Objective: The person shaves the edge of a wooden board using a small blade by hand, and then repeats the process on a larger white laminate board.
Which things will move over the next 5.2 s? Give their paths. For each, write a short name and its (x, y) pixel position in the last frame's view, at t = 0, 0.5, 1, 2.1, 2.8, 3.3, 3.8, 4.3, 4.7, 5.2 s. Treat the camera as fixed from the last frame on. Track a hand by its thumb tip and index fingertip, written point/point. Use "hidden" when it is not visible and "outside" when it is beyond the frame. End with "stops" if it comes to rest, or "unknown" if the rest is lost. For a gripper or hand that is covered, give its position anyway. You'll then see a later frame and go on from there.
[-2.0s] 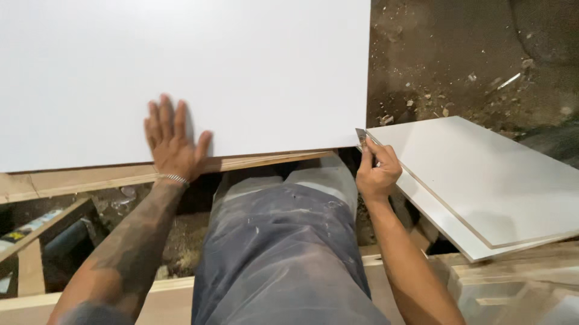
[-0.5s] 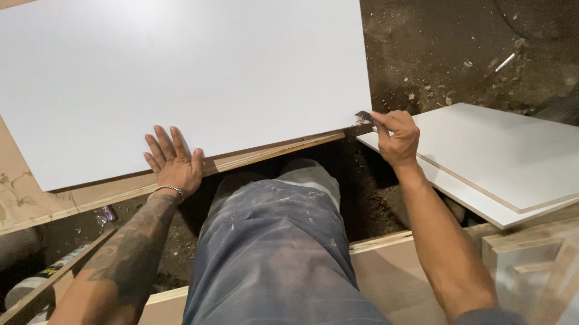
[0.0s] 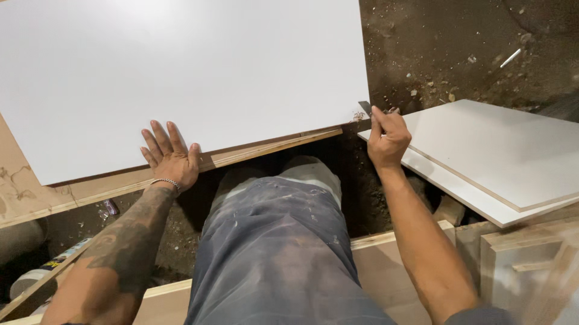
small metal blade: (367, 110) (345, 119) (345, 116) (221, 140) (166, 155) (99, 170) (57, 177) (42, 200) (198, 240) (167, 225)
left hand: (198, 145)/(170, 123) (197, 144)/(170, 122) (198, 145)/(171, 122) (97, 190)/(78, 167) (44, 172)/(61, 183) outside/(3, 195) outside outside (29, 205)/(22, 185) (116, 225)/(112, 192)
right hand: (373, 115)/(371, 108) (351, 126)/(351, 119) (346, 123)/(348, 115) (223, 149)/(221, 142) (170, 163)/(167, 157) (103, 175)/(98, 168) (62, 185)/(57, 178) (46, 207)/(44, 196) (197, 250)/(205, 233) (164, 235)/(167, 230)

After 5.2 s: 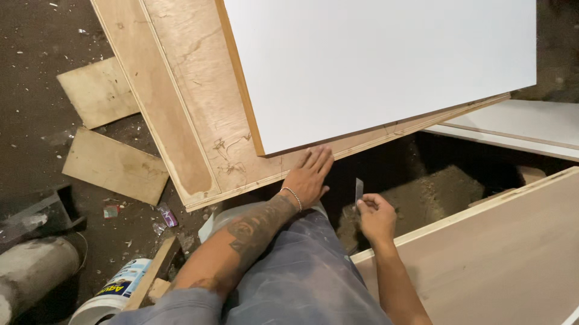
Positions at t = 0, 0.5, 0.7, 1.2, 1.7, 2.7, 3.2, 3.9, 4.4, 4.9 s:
small metal blade: (359, 192) (352, 156) (319, 144) (260, 75) outside (245, 1) outside outside outside outside
left hand: (329, 192)/(334, 157) (296, 165)/(295, 138) (240, 130)/(229, 110) (165, 89)/(129, 86) (165, 89)/(127, 86) (167, 91)/(128, 87) (172, 93)/(132, 90) stops
right hand: (358, 202)/(359, 198) (348, 164)/(355, 150) (321, 150)/(319, 146) (260, 71)/(257, 72) outside outside/(249, 5) (258, 85)/(262, 91) outside outside outside/(235, 0)

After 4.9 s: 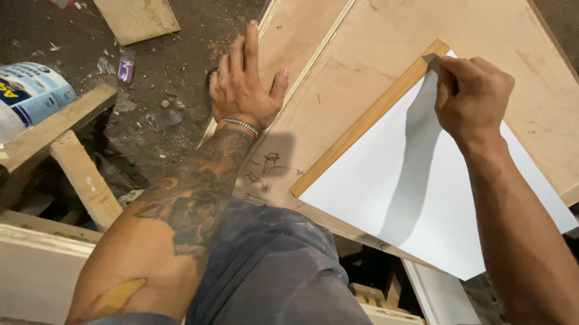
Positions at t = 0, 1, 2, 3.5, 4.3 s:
small metal blade: (433, 61) (366, 240) hidden (517, 199) (553, 182)
large white laminate board: (439, 170) (439, 170) (410, 169) (380, 141) (380, 144)
left hand: (285, 70)/(249, 24) (399, 78)/(424, 32) (416, 76)/(386, 36) (349, 96)/(313, 60) (371, 93)/(318, 51)
right hand: (450, 76)/(433, 70) (386, 245)/(360, 238) (337, 228)/(315, 218) (507, 210)/(496, 204) (547, 183)/(559, 184)

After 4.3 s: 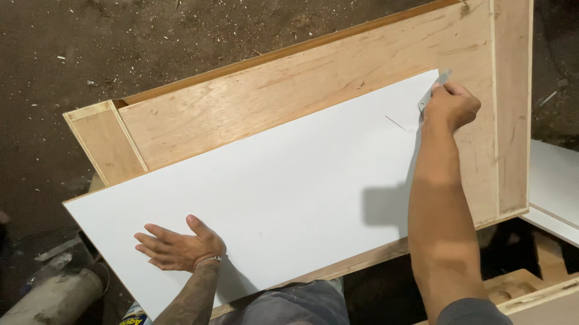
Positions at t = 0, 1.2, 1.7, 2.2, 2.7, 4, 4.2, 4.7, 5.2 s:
small metal blade: (435, 89) (388, 82) (310, 103) (215, 143) (136, 169) (104, 187) (179, 219) (290, 271) (122, 233)
left hand: (187, 217)/(145, 227) (192, 214)/(147, 224) (194, 212)/(148, 222) (200, 214)/(152, 223) (158, 282)/(103, 275) (158, 293)/(139, 276) (158, 287)/(119, 270) (16, 223)/(25, 223) outside
right hand: (434, 94)/(440, 87) (389, 90)/(393, 81) (316, 113)/(316, 105) (218, 151)/(218, 142) (143, 178)/(140, 171) (103, 194)/(105, 184) (178, 219)/(181, 216) (288, 264)/(288, 264) (131, 231)/(135, 227)

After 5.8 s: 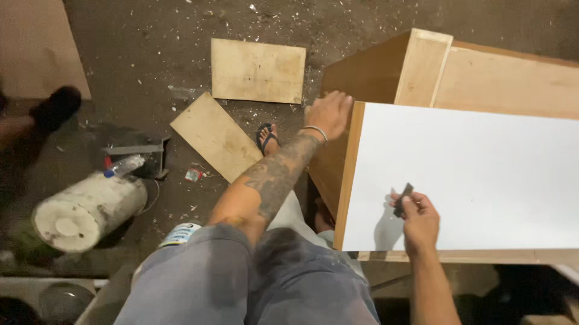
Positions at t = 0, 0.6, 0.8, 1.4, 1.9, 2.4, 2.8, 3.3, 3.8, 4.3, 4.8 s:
small metal blade: (404, 199) (344, 241) (335, 261) (277, 168) (331, 179) (360, 170) (360, 177) (359, 198) (357, 225) (333, 245) (343, 227)
left hand: (355, 103)/(348, 96) (352, 127)/(345, 114) (345, 200)/(366, 186) (401, 160)/(428, 167) (390, 166)/(433, 179) (398, 165)/(433, 182) (401, 162)/(433, 180) (403, 154)/(434, 180) (404, 158)/(435, 178) (402, 166)/(433, 181) (402, 169)/(434, 182)
right hand: (404, 199)/(403, 194) (343, 241)/(341, 239) (332, 266)/(330, 262) (275, 167)/(272, 167) (329, 186)/(327, 184) (354, 173)/(355, 170) (356, 178)/(354, 173) (354, 200)/(352, 197) (350, 226)/(350, 222) (335, 240)/(338, 240) (340, 228)/(343, 222)

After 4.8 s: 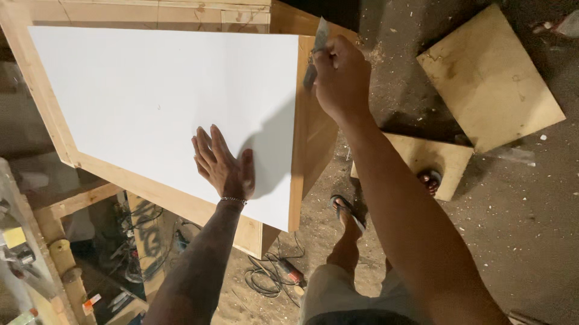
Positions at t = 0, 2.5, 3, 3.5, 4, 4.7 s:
small metal blade: (317, 52) hidden (295, 82) (295, 147) (293, 212) (288, 212)
left hand: (249, 147)/(212, 127) (246, 149)/(209, 129) (249, 148)/(210, 127) (246, 147)/(208, 124) (243, 141)/(206, 128) (252, 191)/(225, 168)

